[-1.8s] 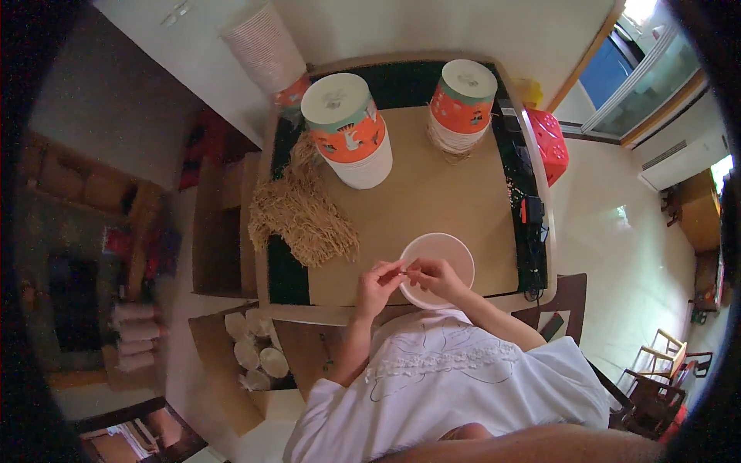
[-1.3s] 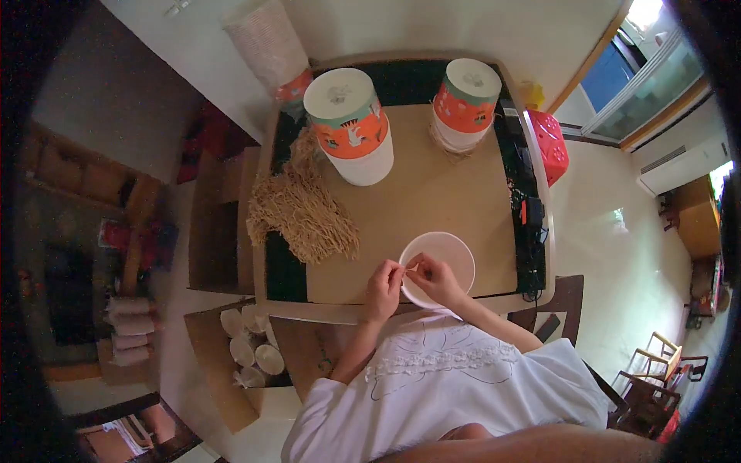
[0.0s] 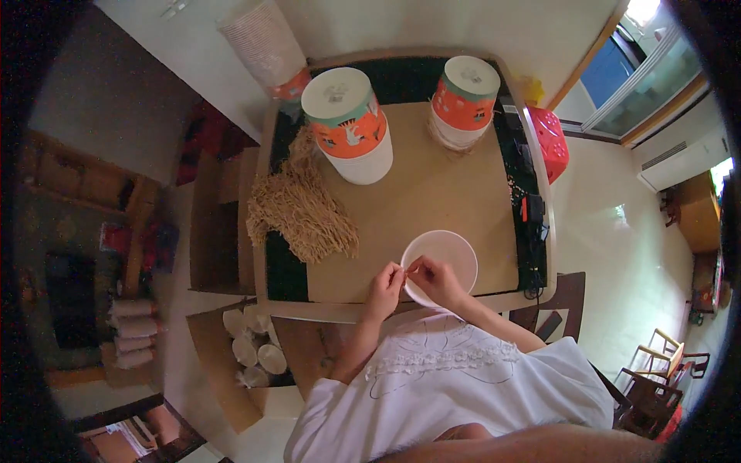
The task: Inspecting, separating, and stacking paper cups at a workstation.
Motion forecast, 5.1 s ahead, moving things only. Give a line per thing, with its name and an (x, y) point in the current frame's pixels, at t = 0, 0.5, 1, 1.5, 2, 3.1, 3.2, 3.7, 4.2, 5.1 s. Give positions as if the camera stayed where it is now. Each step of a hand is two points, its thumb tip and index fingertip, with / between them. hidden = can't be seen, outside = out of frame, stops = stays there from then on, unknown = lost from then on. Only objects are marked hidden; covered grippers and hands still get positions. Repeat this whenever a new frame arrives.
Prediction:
paper cup with white interior: (440, 267) (441, 267) (440, 268) (440, 268) (440, 267) (440, 269) (441, 270) (449, 263) (452, 276) (454, 277)
tan twine handle: (409, 271) (408, 268) (411, 268) (411, 270) (409, 268) (407, 260) (408, 261) (415, 250) (421, 240) (430, 236)
left hand: (402, 270)/(403, 278) (398, 264)/(404, 270) (405, 267)/(404, 267) (402, 265)/(400, 270) (402, 264)/(402, 269) (397, 266)/(399, 257) (398, 265)/(399, 259) (401, 249)/(403, 251) (418, 233)/(418, 234) (429, 238)/(425, 240)
right hand: (412, 276)/(415, 274) (414, 271)/(414, 271) (413, 274)/(416, 266) (411, 276)/(415, 269) (412, 271)/(413, 268) (408, 262)/(411, 263) (409, 261)/(412, 262) (395, 305)/(392, 298) (422, 244)/(428, 241) (430, 229)/(438, 233)

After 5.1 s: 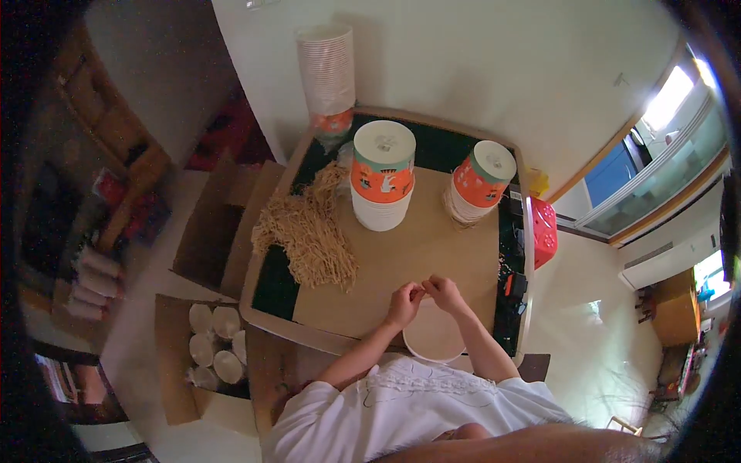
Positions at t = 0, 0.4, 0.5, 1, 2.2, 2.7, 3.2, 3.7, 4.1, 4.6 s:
tan twine handle: (424, 289) (427, 290) (427, 291) (424, 291) (418, 291) (418, 291) (419, 291) (416, 298) (417, 295) (405, 289)
left hand: (423, 291)/(419, 292) (423, 292)/(418, 293) (423, 292)/(418, 293) (415, 292)/(409, 293) (412, 290)/(417, 291) (414, 291)/(417, 290) (417, 292)/(417, 289) (406, 292)/(406, 292) (409, 295)/(410, 294) (399, 288)/(402, 281)
right hand: (425, 283)/(431, 289) (432, 285)/(432, 288) (431, 285)/(432, 287) (431, 284)/(433, 285) (424, 295)/(423, 292) (424, 292)/(423, 290) (423, 292)/(424, 291) (422, 292)/(424, 289) (424, 292)/(426, 290) (410, 293)/(413, 291)

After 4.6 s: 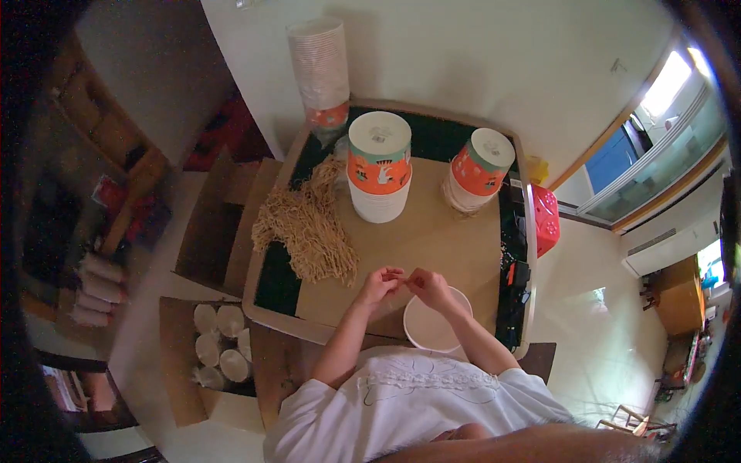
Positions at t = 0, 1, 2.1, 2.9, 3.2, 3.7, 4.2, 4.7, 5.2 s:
tan twine handle: (405, 281) (406, 282) (422, 266) (420, 277) (424, 278) (423, 278) (424, 283) (424, 276) (425, 275)
left hand: (399, 281)/(402, 273) (403, 274)/(403, 274) (419, 260)/(419, 261) (411, 270)/(412, 267) (420, 278)/(421, 276) (421, 276)/(422, 274) (419, 281)/(416, 280) (420, 272)/(419, 270) (420, 271)/(420, 270)
right hand: (410, 285)/(413, 283) (411, 283)/(417, 284) (423, 269)/(424, 269) (428, 282)/(427, 286) (428, 280)/(426, 287) (426, 277)/(423, 282) (433, 290)/(432, 294) (428, 278)/(425, 285) (429, 284)/(428, 289)

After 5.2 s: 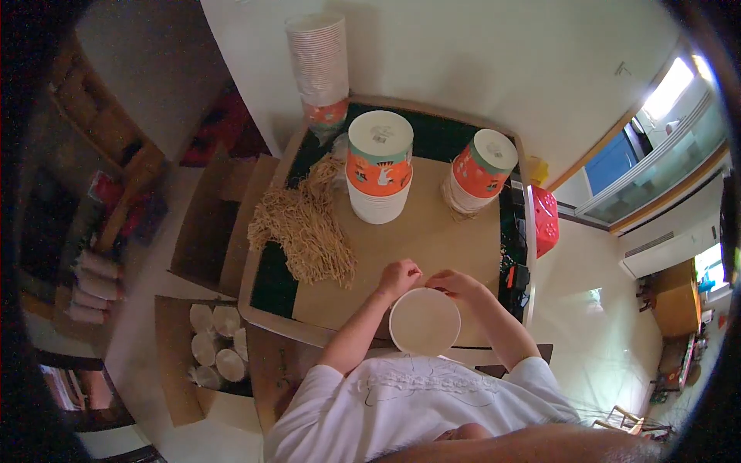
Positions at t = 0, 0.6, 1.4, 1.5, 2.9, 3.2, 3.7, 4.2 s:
tan twine handle: (424, 278) (438, 286) (466, 302) (464, 308) hidden hidden hidden hidden
left hand: (419, 274)/(418, 272) (395, 308)/(390, 299) (404, 274)/(403, 270) (399, 275)/(397, 271) (412, 279)/(413, 276) (410, 276)/(413, 273) (414, 278)/(420, 276) (412, 287)/(417, 284)
right hand: (428, 287)/(427, 292) (461, 295)/(459, 298) (479, 274)/(466, 277) (468, 279)/(455, 283) (430, 291)/(421, 297) (424, 292)/(416, 293) stops

